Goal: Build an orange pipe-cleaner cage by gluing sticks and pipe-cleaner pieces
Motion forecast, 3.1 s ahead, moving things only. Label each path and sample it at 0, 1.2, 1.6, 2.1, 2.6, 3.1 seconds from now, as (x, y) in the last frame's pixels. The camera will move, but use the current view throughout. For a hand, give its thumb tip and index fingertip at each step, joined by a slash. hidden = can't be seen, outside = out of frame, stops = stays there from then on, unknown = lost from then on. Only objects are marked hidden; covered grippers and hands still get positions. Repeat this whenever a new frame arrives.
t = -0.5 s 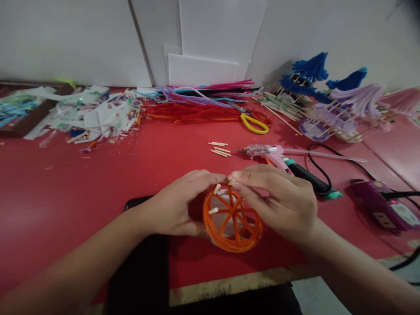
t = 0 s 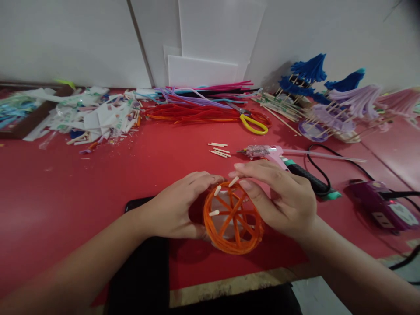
orange pipe-cleaner cage: (234, 219) (233, 218) (233, 219) (232, 212) (229, 206) (228, 207)
short wooden stick: (234, 181) (235, 182) (233, 181) (230, 176) (217, 176) (213, 180)
left hand: (218, 238)/(230, 187) (218, 237)/(231, 192) (218, 236)/(231, 190) (220, 237)/(222, 167) (221, 242)/(217, 167) (221, 222)/(222, 184)
right hand: (244, 182)/(233, 171) (240, 184)/(233, 172) (240, 181)/(232, 178) (264, 167)/(261, 148) (273, 173)/(284, 172) (271, 161)/(280, 157)

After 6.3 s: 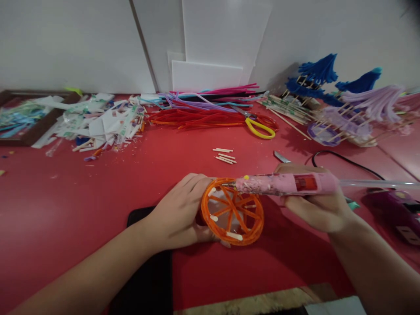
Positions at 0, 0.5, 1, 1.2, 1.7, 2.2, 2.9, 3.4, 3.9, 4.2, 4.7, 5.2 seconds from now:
pink hot glue gun: (290, 185) (305, 159) (286, 167) (282, 169) (286, 170) stops
short wooden stick: (226, 157) (226, 157) (226, 157) (226, 157) (226, 157) (227, 158) (245, 172) (234, 187) (230, 190) stops
left hand: (229, 230)/(230, 195) (229, 229)/(223, 202) (229, 231)/(223, 200) (229, 234)/(223, 201) (229, 238)/(225, 204) (229, 235)/(226, 206) (230, 242)/(224, 198) (230, 241)/(227, 198) (231, 245)/(229, 199) (231, 245)/(230, 199) (229, 244)/(232, 199) (229, 243)/(230, 195)
right hand: (275, 194)/(292, 204) (290, 178)/(294, 183) unknown

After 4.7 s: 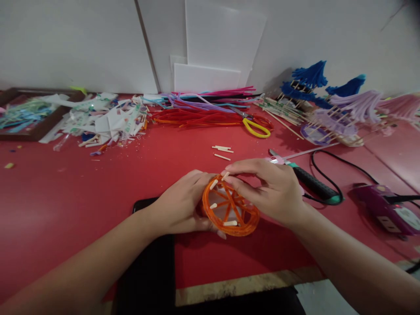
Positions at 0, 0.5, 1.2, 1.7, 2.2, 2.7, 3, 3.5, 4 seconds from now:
orange pipe-cleaner cage: (230, 206) (231, 206) (231, 206) (230, 206) (222, 189) stops
short wooden stick: (213, 185) (214, 184) (214, 185) (214, 185) (203, 176) stops
short wooden stick: (225, 176) (225, 176) (225, 174) (225, 175) (212, 163) stops
left hand: (226, 229)/(229, 190) (226, 228)/(227, 186) (227, 231)/(230, 186) (227, 230)/(228, 186) (225, 237)/(211, 156) (193, 171)/(208, 174) (200, 174)/(212, 182) (206, 178)/(209, 183) (207, 178)/(210, 183)
right hand: (230, 176)/(225, 176) (230, 177)/(225, 173) (231, 177)/(222, 169) (230, 177)/(222, 172) (246, 199)/(236, 175) (224, 220)/(228, 208) (224, 213)/(225, 207) (224, 209)/(224, 211) (225, 211)/(224, 212)

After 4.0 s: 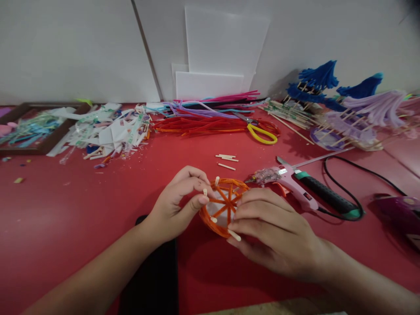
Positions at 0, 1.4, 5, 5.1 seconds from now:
orange pipe-cleaner cage: (226, 207) (232, 216) (228, 205) (228, 205)
pink hot glue gun: (282, 177) (283, 164) (282, 157) (280, 163)
short wooden stick: (205, 192) (208, 206) (207, 201) (207, 201)
short wooden stick: (217, 181) (216, 190) (211, 184) (211, 184)
left hand: (212, 198)/(216, 201) (229, 264)/(223, 175) (235, 245)/(236, 202) (234, 246)/(235, 201)
right hand: (233, 233)/(231, 235) (290, 182)/(296, 175) (277, 174)/(288, 173) (281, 177)/(295, 178)

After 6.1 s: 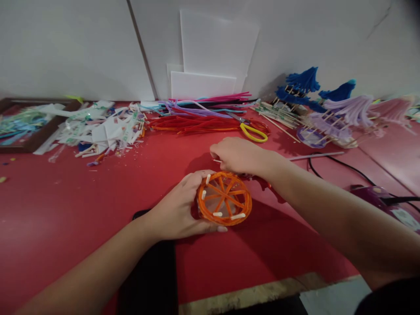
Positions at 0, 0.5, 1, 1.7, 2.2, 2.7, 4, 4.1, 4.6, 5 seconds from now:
orange pipe-cleaner cage: (224, 199) (225, 204) (227, 205) (226, 206) (226, 206) (226, 206) (231, 214) stops
short wooden stick: (203, 195) (204, 200) (206, 201) (206, 200) (206, 200) (206, 199) (211, 211) stops
short wooden stick: (208, 179) (209, 183) (211, 184) (211, 184) (212, 183) (212, 183) (215, 193) stops
short wooden stick: (218, 161) (239, 159) (230, 175) (227, 180) (227, 179) (226, 177) (229, 186) stops
left hand: (227, 237)/(230, 192) (229, 240)/(228, 191) (227, 243)/(230, 188) (226, 239)/(233, 190) (228, 240)/(235, 182) (226, 240)/(233, 182) (226, 258)/(234, 192) (227, 256)/(234, 193) (228, 258)/(236, 195) (228, 257)/(238, 193)
right hand: (224, 164)/(219, 163) (244, 159)/(242, 157) (234, 181)/(232, 175) (233, 179)/(231, 178) (230, 180)/(228, 176) (230, 178)/(228, 174) (233, 185)/(225, 186) stops

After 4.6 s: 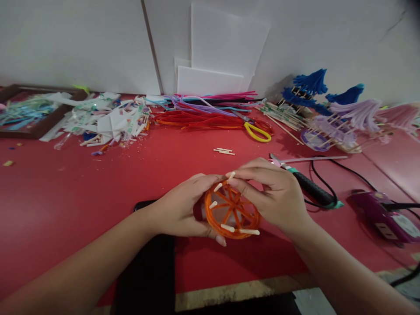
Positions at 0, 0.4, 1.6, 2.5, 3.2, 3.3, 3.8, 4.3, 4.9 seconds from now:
orange pipe-cleaner cage: (232, 208) (232, 209) (230, 199) (224, 188) stops
pink hot glue gun: hidden hidden (299, 144) (294, 169) (283, 173) stops
short wooden stick: (213, 205) (214, 205) (212, 199) (210, 193) stops
short wooden stick: (218, 186) (218, 187) (214, 181) (206, 177) stops
short wooden stick: (231, 177) (231, 177) (228, 172) (217, 164) stops
left hand: (227, 250)/(238, 189) (227, 249)/(240, 188) (228, 232)/(228, 177) (226, 229)/(218, 161) stops
right hand: (230, 179)/(225, 181) (232, 179)/(228, 183) (288, 168)/(303, 165) (278, 180)/(268, 178) (276, 185)/(279, 193) (276, 185)/(280, 193) (275, 186)/(284, 193) stops

